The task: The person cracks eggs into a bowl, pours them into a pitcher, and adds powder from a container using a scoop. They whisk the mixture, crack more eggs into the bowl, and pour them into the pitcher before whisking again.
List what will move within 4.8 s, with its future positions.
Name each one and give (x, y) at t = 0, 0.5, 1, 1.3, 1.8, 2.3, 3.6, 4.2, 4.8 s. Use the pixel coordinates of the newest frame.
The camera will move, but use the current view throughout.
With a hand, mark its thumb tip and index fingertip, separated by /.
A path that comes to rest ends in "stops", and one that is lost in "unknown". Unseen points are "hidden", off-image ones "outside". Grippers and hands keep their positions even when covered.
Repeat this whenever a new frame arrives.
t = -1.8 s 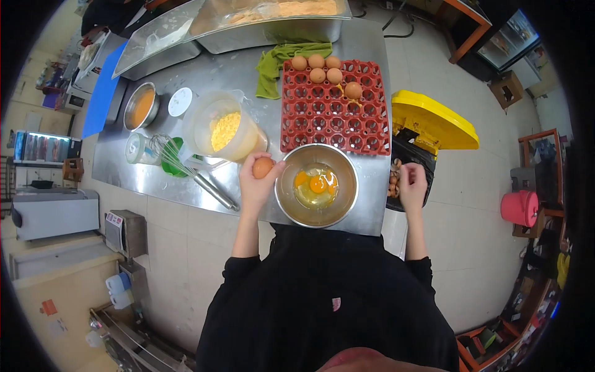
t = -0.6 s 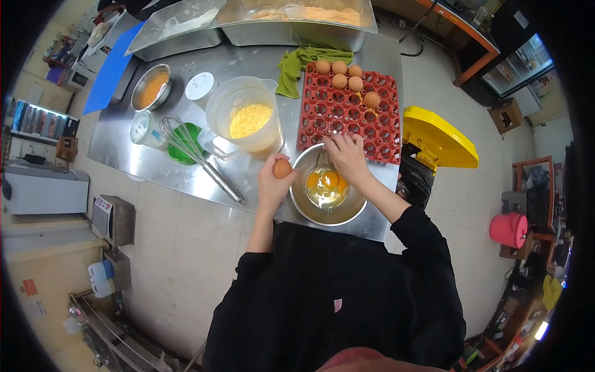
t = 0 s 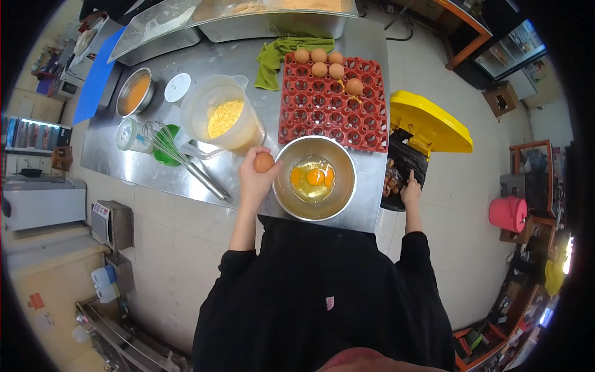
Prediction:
steel mixing bowl: (314, 178) (312, 179) (320, 92) (252, 49) (169, 77) (317, 115) (312, 178) stops
dark brown egg: (264, 162) (254, 170) (250, 167) (263, 170) (260, 180) (258, 177) (283, 116) (304, 114) (278, 154)
brown egg: (301, 56) (301, 56) (301, 56) (301, 56) (301, 56) (301, 56) (301, 43) (317, 118) (304, 158)
left hand: (279, 163)/(268, 154) (271, 166)/(262, 161) (260, 164)/(258, 159) (270, 163)/(273, 165) (252, 165)/(269, 172) (248, 162)/(253, 162) (276, 98)/(281, 102) (291, 92)/(308, 98) (295, 167)/(290, 146)
right hand: (406, 180)/(411, 174) (346, 174)/(344, 175) (384, 95)/(377, 93) (313, 42)/(318, 49) (202, 89)/(198, 97) (366, 134)/(365, 134) (299, 44)/(304, 35) (318, 119)/(319, 106) (297, 169)/(295, 154)

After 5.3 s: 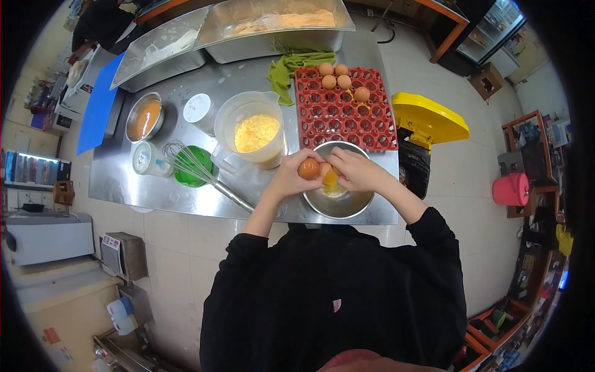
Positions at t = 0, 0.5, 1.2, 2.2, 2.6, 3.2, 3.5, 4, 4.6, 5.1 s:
dark brown egg: (309, 168) (313, 162) (296, 174) (305, 163) (315, 155) (303, 155) (307, 165) (316, 172) (306, 166) (300, 167)
brown egg: (326, 69) (326, 69) (326, 69) (331, 57) (362, 145) (334, 153) (329, 165) (333, 170) (329, 166) (334, 160)
left hand: (321, 178)/(318, 161) (331, 171)/(320, 154) (310, 173)/(301, 165) (310, 151)/(312, 152) (306, 138)/(318, 140) (321, 156)/(314, 146) (323, 175)/(321, 157) (329, 180)/(328, 161) (317, 172)/(319, 155) (316, 173)/(314, 157)
right hand: (342, 179)/(328, 161) (327, 165)/(319, 158) (388, 112)/(396, 101) (333, 51)/(325, 51) (365, 142)/(359, 131) (345, 142)/(333, 142) (328, 169)/(322, 155) (334, 175)/(327, 157) (341, 178)/(324, 150) (342, 169)/(330, 144)

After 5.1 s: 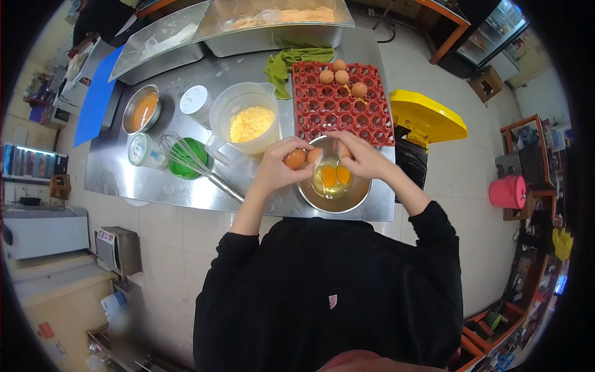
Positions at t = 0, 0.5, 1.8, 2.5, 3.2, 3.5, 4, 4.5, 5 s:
steel mixing bowl: (334, 175) (334, 175) (279, 61) (305, 78) (327, 174) stops
dark brown egg: (295, 158) (304, 161) (267, 177) (267, 187) (277, 167) (279, 163) (316, 115) (320, 124) (307, 163)
brown egg: (329, 153) (420, 155) hidden hidden hidden hidden hidden hidden hidden
brown egg: (341, 77) (341, 77) (341, 77) (341, 77) (341, 77) (339, 75) (354, 85) (341, 117) (326, 161)
left hand: (310, 165)/(309, 148) (322, 164)/(316, 153) (273, 169)/(276, 165) (266, 173)/(269, 172) (292, 166)/(275, 157) (294, 161)/(276, 152) (304, 97)/(313, 101) (316, 106)/(322, 106) (319, 170)/(320, 155)
right hand: (337, 162)/(326, 136) (411, 153)/(420, 150) (334, 41)/(334, 41) (368, 84)/(367, 82) (363, 124)/(378, 113) (342, 81)/(336, 68) (365, 78)/(352, 77) (352, 107)/(337, 107) (327, 172)/(323, 160)

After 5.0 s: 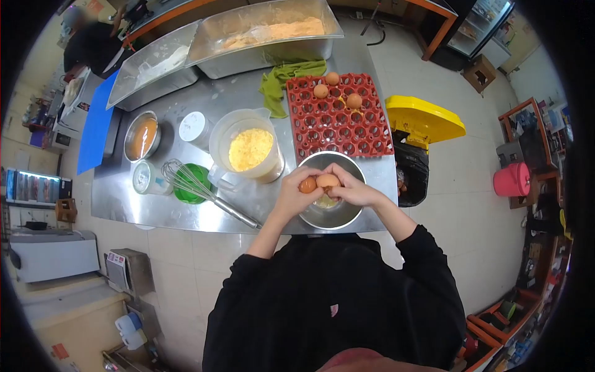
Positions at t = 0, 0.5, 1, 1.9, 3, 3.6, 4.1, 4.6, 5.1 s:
dark brown egg: (308, 184) (298, 178) (284, 190) (377, 137) (303, 172) (307, 166) (303, 179) (309, 187) (307, 181)
brown egg: (321, 91) (321, 91) (321, 91) (321, 91) (332, 95) (329, 160) (324, 178) (327, 186) (325, 181)
left hand: (321, 189)/(320, 175) (312, 180)/(311, 171) (300, 189)/(299, 183) (395, 150)/(384, 145) (296, 154)/(303, 157) (325, 166)/(320, 149) (320, 186)/(316, 167) (323, 196)/(321, 178) (321, 191)/(320, 173)
right hand: (328, 191)/(323, 179) (335, 189)/(323, 174) (342, 182)/(335, 172) (410, 173)/(413, 163) (335, 88)/(327, 88) (339, 148)/(325, 153) (323, 188)/(316, 173) (329, 198)/(325, 180) (331, 190)/(324, 173)

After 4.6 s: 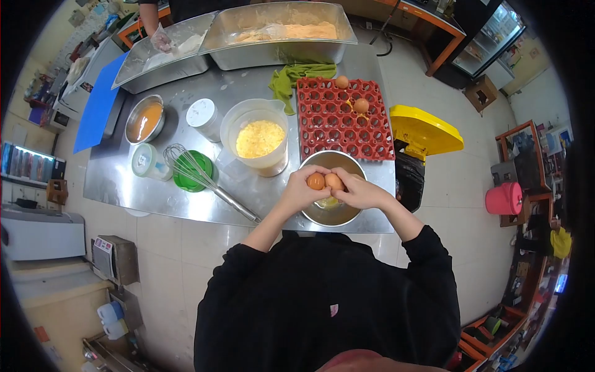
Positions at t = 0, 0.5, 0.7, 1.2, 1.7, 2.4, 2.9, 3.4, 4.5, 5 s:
steel mixing bowl: (332, 190) (332, 190) (332, 190) (332, 190) (332, 190) (332, 190) (354, 143) (288, 66) (335, 188) (335, 190)
dark brown egg: (315, 181) (314, 175) (313, 176) (310, 175) (341, 174) (283, 191) (282, 194) (284, 194) (288, 199) (292, 186)
brown egg: (333, 182) (331, 177) (332, 178) (330, 175) (354, 174) hidden hidden hidden hidden hidden
left hand: (328, 191)/(327, 174) (327, 186)/(326, 169) (324, 188)/(327, 171) (323, 185)/(323, 170) (353, 183)/(351, 166) (301, 190)/(292, 185) (291, 184)/(293, 181) (288, 184)/(293, 181) (300, 192)/(300, 187) (304, 177)/(300, 175)
right hand: (333, 194)/(331, 176) (336, 187)/(330, 170) (342, 188)/(333, 172) (346, 182)/(338, 164) (354, 179)/(345, 165) (372, 180)/(380, 185) (394, 144)/(390, 145) (340, 56)/(345, 59) (362, 192)/(365, 200) (341, 89)/(336, 74)

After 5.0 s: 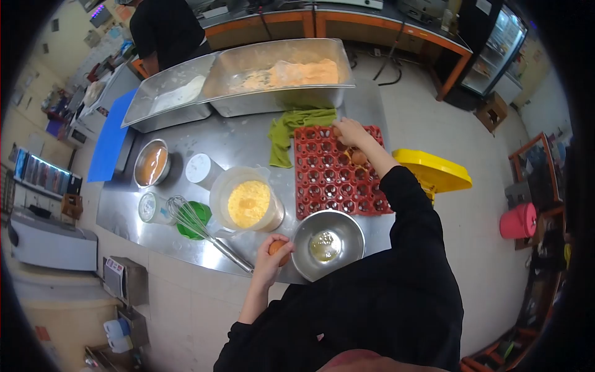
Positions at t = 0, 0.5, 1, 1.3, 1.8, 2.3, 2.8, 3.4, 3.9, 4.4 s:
dark brown egg: (278, 251) (305, 207) (299, 225) (297, 240) (295, 241) (294, 247) (344, 242) (294, 239) (311, 214) (324, 185)
brown egg: (338, 130) (347, 169) (329, 227) (319, 238) (317, 239) (316, 247) (381, 238) hidden hidden hidden
brown egg: (359, 157) (359, 157) (359, 157) (359, 157) (359, 157) (359, 157) (359, 157) (360, 156) (357, 152) (350, 173)
left hand: (290, 243)/(287, 240) (299, 189)/(305, 194) (318, 226)/(314, 210) (311, 249)/(314, 231) (306, 248)/(312, 232) (306, 258)/(314, 242) (359, 257)/(361, 234) (312, 241)/(306, 229) (307, 197)/(313, 199) (313, 167)/(322, 172)
right hand: (339, 138)/(334, 121) (353, 162)/(344, 153) (336, 218)/(324, 215) (317, 248)/(316, 230) (328, 247)/(320, 232) (330, 245)/(323, 232) (382, 247)/(379, 227) (365, 165)/(364, 148) (362, 148)/(357, 146) (353, 171)/(349, 166)

